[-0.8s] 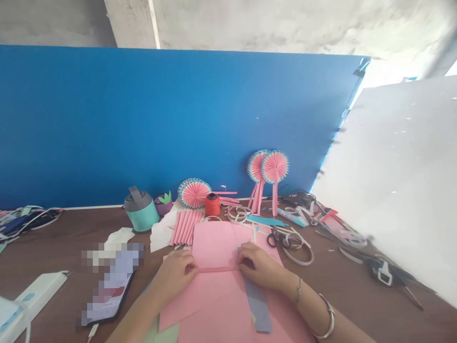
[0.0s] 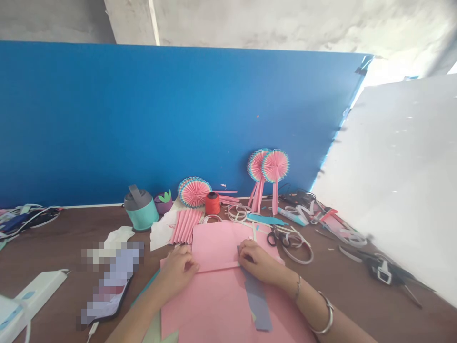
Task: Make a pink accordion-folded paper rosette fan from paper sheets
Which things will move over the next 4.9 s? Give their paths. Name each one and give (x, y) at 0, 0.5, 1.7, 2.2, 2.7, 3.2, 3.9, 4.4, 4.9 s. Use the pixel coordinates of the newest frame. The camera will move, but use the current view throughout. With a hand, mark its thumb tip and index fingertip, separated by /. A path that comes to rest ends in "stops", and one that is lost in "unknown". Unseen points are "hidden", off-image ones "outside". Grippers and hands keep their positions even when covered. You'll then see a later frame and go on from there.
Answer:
left hand: (198, 264)/(193, 274) (197, 264)/(190, 273) (195, 267)/(207, 261) (200, 270)/(215, 275) (183, 261)/(194, 268) (208, 259)/(204, 273) (202, 262)/(215, 248) (206, 268)/(211, 264) (202, 270)/(205, 273)
right hand: (241, 258)/(248, 267) (244, 261)/(247, 267) (247, 265)/(238, 259) (242, 273)/(227, 273) (240, 265)/(242, 272) (235, 264)/(231, 270) (232, 286)/(225, 281) (238, 259)/(233, 266) (241, 262)/(233, 263)

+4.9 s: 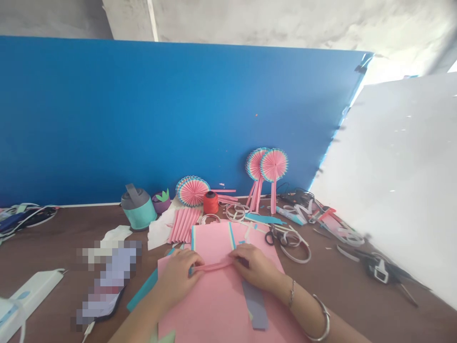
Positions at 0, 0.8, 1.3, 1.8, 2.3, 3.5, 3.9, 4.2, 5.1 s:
pink pleated paper sheet with blue edges: (213, 247) (213, 245) (212, 246) (211, 247) (211, 247) (212, 246) (215, 242) (217, 233) (218, 247)
left hand: (200, 269)/(202, 272) (195, 262)/(196, 268) (197, 261)/(194, 269) (195, 264)/(192, 271) (193, 266)/(191, 273) (194, 269)/(208, 276) (184, 263)/(201, 263) (203, 263)/(209, 265) (203, 271)/(218, 260)
right hand: (239, 261)/(230, 262) (238, 257)/(236, 262) (237, 258)/(234, 259) (238, 258)/(236, 259) (238, 258)/(235, 259) (242, 268)/(232, 273) (239, 262)/(240, 270) (238, 255)/(232, 259) (231, 264)/(226, 269)

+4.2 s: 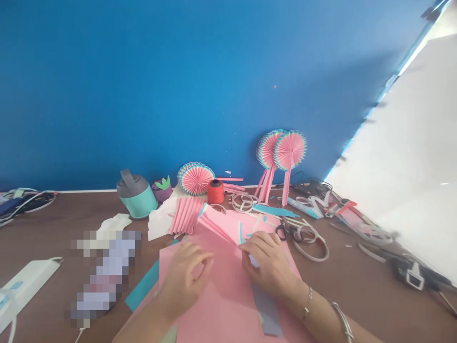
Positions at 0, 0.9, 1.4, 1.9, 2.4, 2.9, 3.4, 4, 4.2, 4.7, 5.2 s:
pink pleated paper sheet with blue edges: (223, 227) (224, 242) (220, 240) (221, 241) stops
left hand: (207, 260)/(214, 262) (207, 268)/(223, 256) (207, 264)/(213, 266) (199, 260)/(204, 264) (198, 257)/(201, 262) (197, 258)/(199, 263) (198, 258)/(199, 262) (197, 259)/(201, 262) (196, 259)/(202, 262) (194, 265)/(223, 260) (196, 267)/(218, 262)
right hand: (246, 252)/(240, 256) (239, 262)/(233, 268) (246, 251)/(237, 254) (251, 260)/(239, 257) (251, 260)/(245, 262) (254, 259)/(243, 258) (250, 255)/(242, 256) (250, 255)/(244, 258) (251, 257)/(244, 259) (251, 261)/(229, 255) (245, 268)/(231, 266)

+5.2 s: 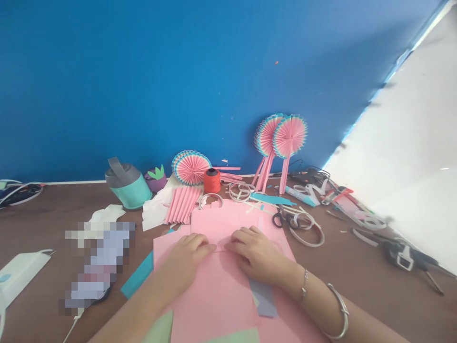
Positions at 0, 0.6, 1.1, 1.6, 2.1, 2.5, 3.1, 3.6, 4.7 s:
pink pleated paper sheet with blue edges: (217, 232) (218, 232) (221, 221) (202, 224) (221, 231) (217, 231) stops
left hand: (193, 255)/(215, 250) (190, 254)/(207, 256) (180, 239)/(192, 238) (201, 240)/(205, 253) (206, 251)/(218, 244) (201, 251)/(205, 259) (195, 246)/(199, 251) (196, 245)/(197, 251) (196, 252)/(220, 251)
right hand: (242, 255)/(228, 253) (247, 254)/(241, 258) (245, 240)/(241, 244) (236, 257)/(221, 255) (235, 250)/(229, 253) (243, 247)/(233, 250) (242, 240)/(241, 246) (243, 241)/(244, 246) (243, 252)/(227, 252)

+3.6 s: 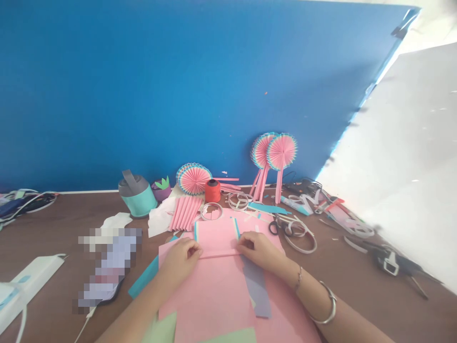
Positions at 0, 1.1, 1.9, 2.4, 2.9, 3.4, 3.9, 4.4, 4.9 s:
pink pleated paper sheet with blue edges: (216, 239) (217, 239) (211, 231) (217, 232) (216, 241) stops
left hand: (198, 250)/(199, 256) (197, 257)/(220, 257) (212, 247)/(212, 250) (200, 246)/(210, 235) (206, 257)/(216, 257) (194, 254)/(201, 260) (195, 251)/(195, 258) stops
right hand: (241, 247)/(242, 252) (241, 258)/(227, 258) (234, 250)/(225, 249) (234, 256)/(224, 247) (240, 258)/(237, 261) (239, 251)/(231, 255) (239, 248)/(236, 254) stops

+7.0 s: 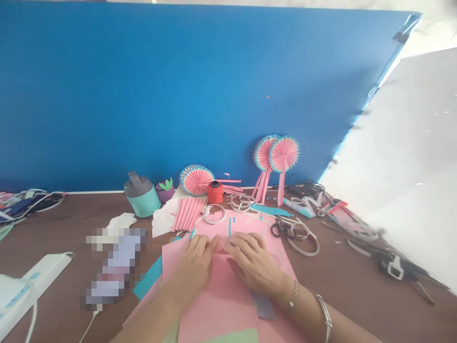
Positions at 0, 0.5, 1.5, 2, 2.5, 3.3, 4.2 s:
pink pleated paper sheet with blue edges: (214, 239) (218, 243) (216, 245) (216, 247) (216, 247) (217, 246) (207, 228)
left hand: (207, 255)/(220, 238) (201, 257)/(206, 263) (201, 253)/(206, 261) (201, 251)/(206, 260) (200, 252)/(205, 260) (195, 257)/(209, 265) (205, 241)/(208, 252)
right hand: (233, 257)/(223, 251) (241, 255)/(239, 261) (241, 249)/(237, 255) (242, 250)/(236, 253) (241, 249)/(236, 253) (246, 257)/(236, 262) (230, 264)/(221, 263)

